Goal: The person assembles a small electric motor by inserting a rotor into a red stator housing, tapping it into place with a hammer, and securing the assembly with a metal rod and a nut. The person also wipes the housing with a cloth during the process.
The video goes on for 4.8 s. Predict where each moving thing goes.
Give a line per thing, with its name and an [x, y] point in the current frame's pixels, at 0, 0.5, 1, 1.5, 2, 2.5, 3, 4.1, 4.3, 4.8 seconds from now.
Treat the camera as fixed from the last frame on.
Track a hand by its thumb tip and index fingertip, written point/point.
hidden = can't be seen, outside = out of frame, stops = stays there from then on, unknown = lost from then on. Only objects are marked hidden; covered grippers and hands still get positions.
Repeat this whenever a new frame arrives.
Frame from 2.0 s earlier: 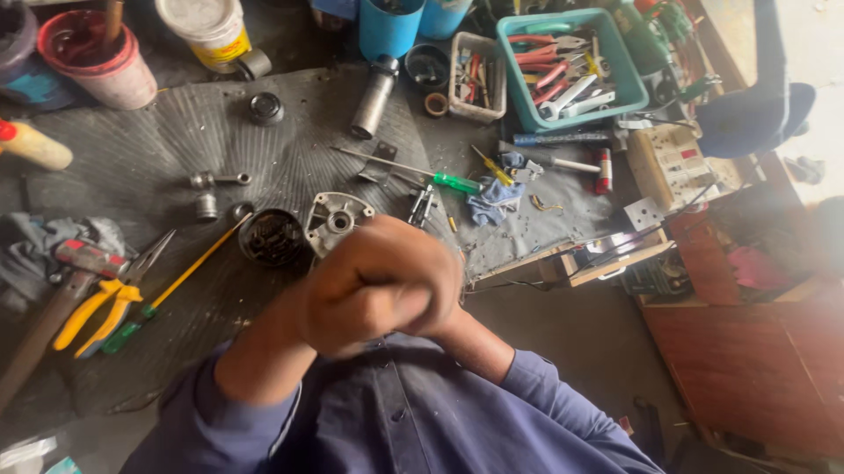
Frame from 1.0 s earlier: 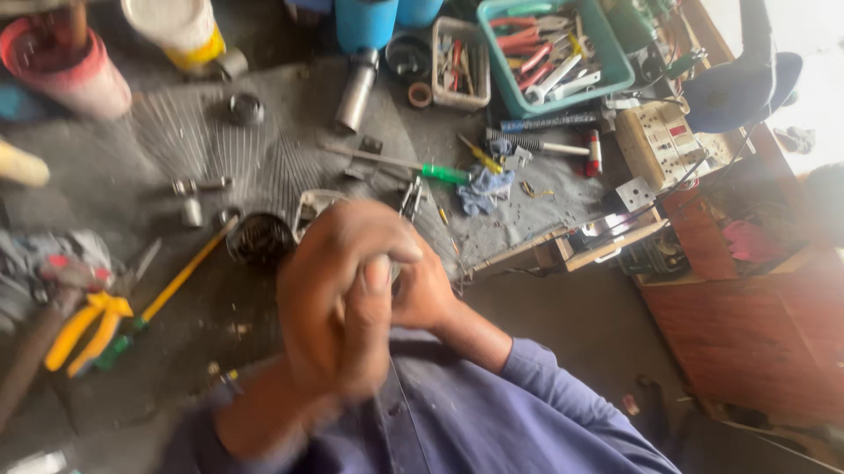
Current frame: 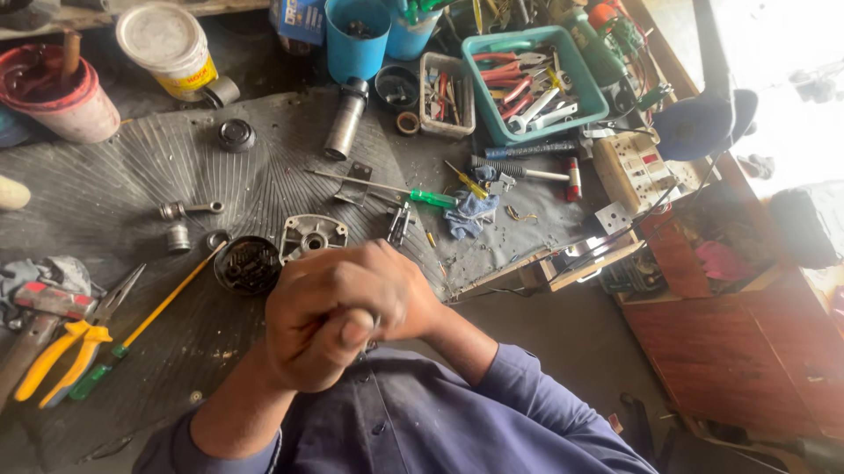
red motor housing: hidden hidden [361, 292] [353, 313] [247, 262] [415, 215] [484, 196] [361, 266] [367, 274] [369, 310]
grey metal gear housing: [313, 238] [313, 238] [313, 238] [313, 238] [313, 238] [313, 238] [319, 251] [315, 295] [316, 296] [319, 306]
screwdriver with tape-wrapped handle: hidden hidden [81, 384] [116, 278] stops
left hand: [373, 323]/[385, 317] [349, 343]/[354, 343] [165, 330]/[120, 302] [208, 321]/[188, 280] [266, 293]/[193, 230] [290, 265]/[254, 238] [354, 272]/[290, 221] [360, 314]/[295, 246] [358, 317]/[298, 251] [347, 342]/[316, 257]
right hand: [341, 320]/[343, 274] [346, 322]/[340, 267] [345, 331]/[362, 256] [340, 358]/[381, 268] [293, 338]/[344, 267] [385, 247]/[396, 204] [482, 226]/[454, 187] [377, 299]/[383, 208] [390, 304]/[394, 259] [390, 339]/[389, 307]

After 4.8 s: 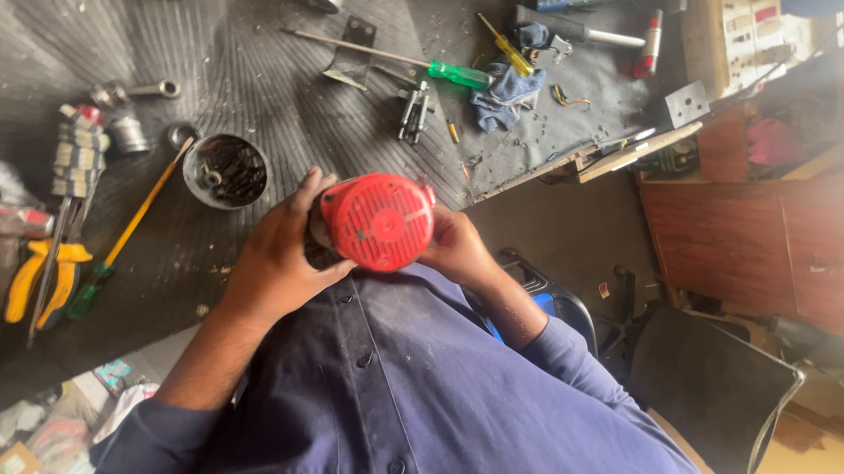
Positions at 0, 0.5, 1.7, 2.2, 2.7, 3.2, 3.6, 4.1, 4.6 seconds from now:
red motor housing: [378, 221] [378, 212] [304, 214] [305, 214] [297, 216] [305, 224] [307, 226] [338, 205] [360, 203]
grey metal gear housing: [320, 226] [318, 228] [290, 220] [256, 233] [246, 234] [245, 237] [241, 239] [267, 221] [301, 221]
round tin of screws: [226, 171] [226, 171] [226, 171] [243, 162] [244, 165] [239, 180] [251, 124] [253, 104] [253, 104]
left hand: [356, 261]/[310, 168] [345, 257]/[287, 175] [298, 223]/[267, 175] [236, 174]/[213, 154] [225, 166]/[221, 152] [259, 211]/[199, 142] [286, 157]/[201, 60] [330, 262]/[282, 158] [343, 251]/[291, 147]
right hand: [402, 248]/[400, 211] [384, 256]/[388, 162] [267, 206]/[262, 153] [255, 201]/[252, 144] [257, 204]/[252, 146] [276, 234]/[276, 162] [272, 224]/[275, 149] [374, 222]/[309, 151] [429, 190]/[426, 141]

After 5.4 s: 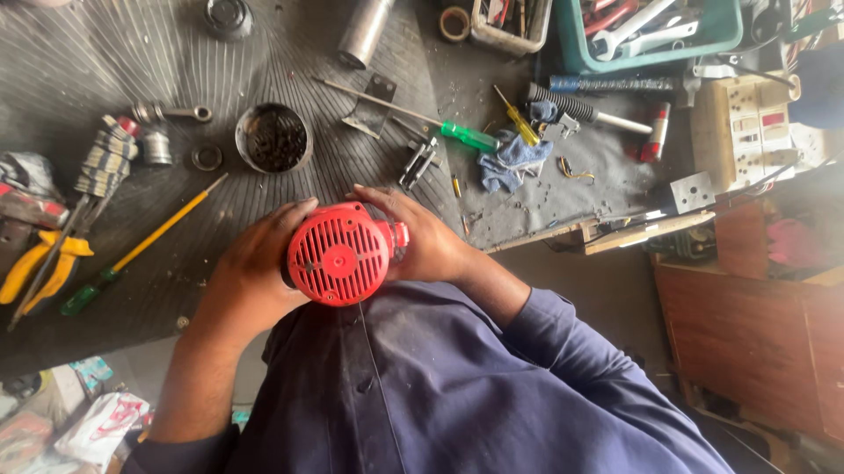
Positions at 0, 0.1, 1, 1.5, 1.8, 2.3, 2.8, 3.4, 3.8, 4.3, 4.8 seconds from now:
red motor housing: [342, 253] [344, 260] [339, 240] stops
yellow-shaft screwdriver with green handle: [145, 242] [145, 242] [145, 242] [145, 242] [145, 242] [145, 242] [145, 242] [145, 242] [145, 242] [153, 247] [87, 217]
small dark bolt: hidden hidden hidden [262, 165] [291, 283] hidden hidden hidden hidden hidden hidden
left hand: [328, 282]/[310, 203] [323, 280]/[311, 207] [272, 112]/[270, 119] [273, 177]/[264, 146] [291, 290]/[264, 275] [313, 290]/[308, 279] [226, 267]/[207, 255] [1, 242]/outside [190, 270]/[177, 265] [149, 257]/[134, 234] [86, 221]/[47, 207]
right hand: [371, 276]/[362, 188] [371, 278]/[362, 191] [392, 272]/[386, 174] [386, 275]/[384, 178] [382, 275]/[377, 178] [383, 279]/[380, 172] [386, 267]/[380, 178] [451, 193]/[451, 191] [471, 153]/[475, 139] [433, 197]/[442, 172] [448, 205]/[457, 181]

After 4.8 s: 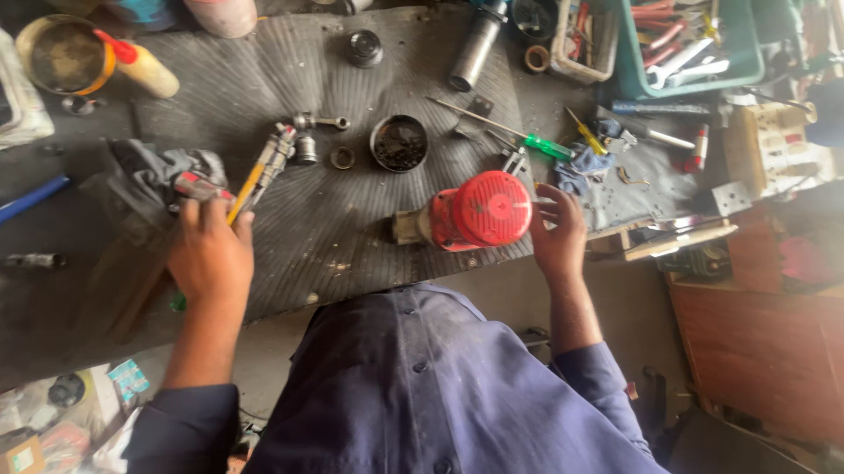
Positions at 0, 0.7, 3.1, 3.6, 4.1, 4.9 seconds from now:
screwdriver with tape-wrapped handle: [260, 179] [346, 179] [587, 140] stops
yellow-shaft screwdriver with green handle: [239, 205] [321, 190] hidden hidden hidden hidden
long red T-handle wrench: hidden hidden hidden hidden outside [582, 116]
left hand: [251, 206]/[228, 192] [342, 199]/[343, 214] unknown
right hand: [531, 204]/[540, 183] [540, 254]/[543, 232] unknown

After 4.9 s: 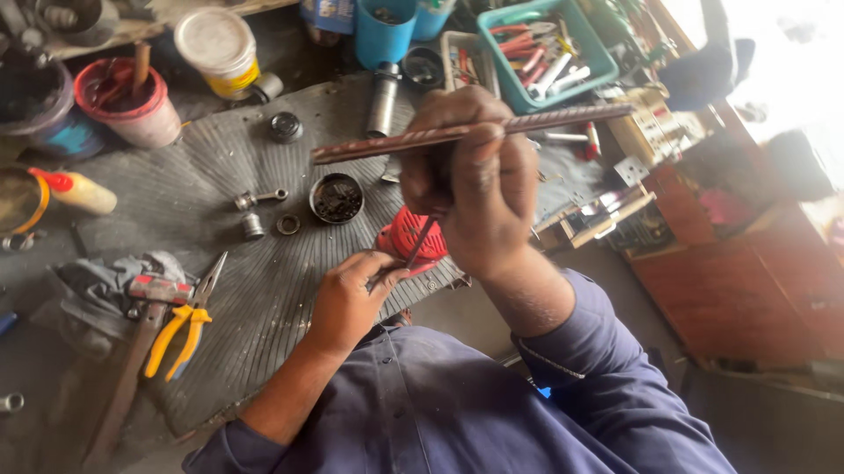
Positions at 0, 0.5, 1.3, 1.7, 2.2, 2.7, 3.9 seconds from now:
long red T-handle wrench: [462, 134] [486, 143] [473, 187] [485, 170] [447, 166] [437, 173] [411, 170]
left hand: [404, 272]/[397, 262] [401, 269]/[391, 257] [452, 258]/[427, 224] [463, 250]/[434, 209] [431, 240]/[428, 225] [426, 238]/[421, 203] [409, 240]/[412, 224]
right hand: [498, 131]/[427, 147] [528, 178]/[466, 183] [444, 240]/[446, 205] [445, 227]/[415, 197] [451, 216]/[439, 202] [441, 225]/[419, 202] [439, 221]/[420, 198]

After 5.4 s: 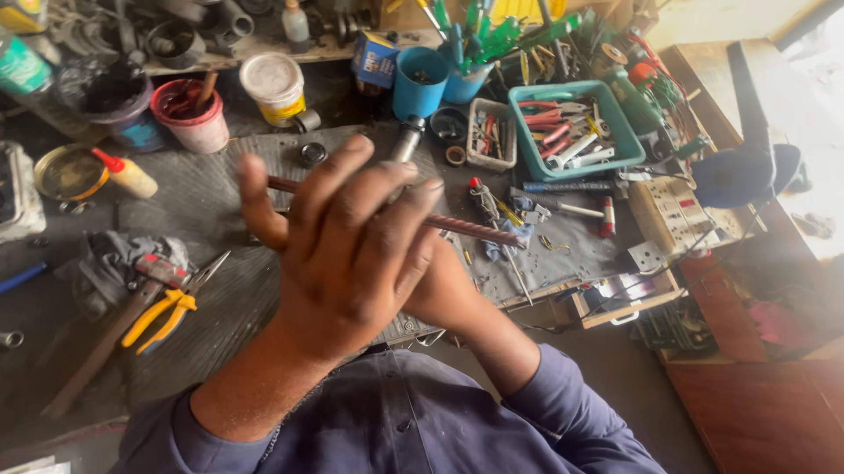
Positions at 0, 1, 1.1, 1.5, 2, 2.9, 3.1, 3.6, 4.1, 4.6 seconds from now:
red motor housing: hidden [378, 277] [386, 282] [372, 272] [384, 274] [394, 298] [365, 300] [357, 291] stops
grey metal gear housing: hidden hidden hidden [344, 296] [341, 296] [313, 264] [307, 257] stops
long red T-handle wrench: [389, 213] [347, 222] [355, 228] [248, 318] [189, 241] [166, 261] stops
small metal brush holder: hidden hidden hidden hidden hidden hidden [467, 130] [378, 326] [349, 337] [372, 327]
left hand: [435, 224]/[423, 193] [325, 223]/[387, 218] [383, 263]/[408, 218] [249, 292]/[266, 257] [183, 234]/[199, 208] [393, 324]/[371, 273] [367, 320]/[364, 303] [353, 353]/[351, 324] [352, 347]/[352, 328] [367, 339]/[374, 305]
right hand: [369, 266]/[367, 236] [374, 313]/[364, 252] [381, 312]/[368, 248] [375, 315]/[365, 277] [434, 152]/[430, 158] [440, 128]/[431, 123] [442, 123]/[440, 109] [387, 338]/[383, 311] [408, 339]/[405, 321] [383, 340]/[384, 322]

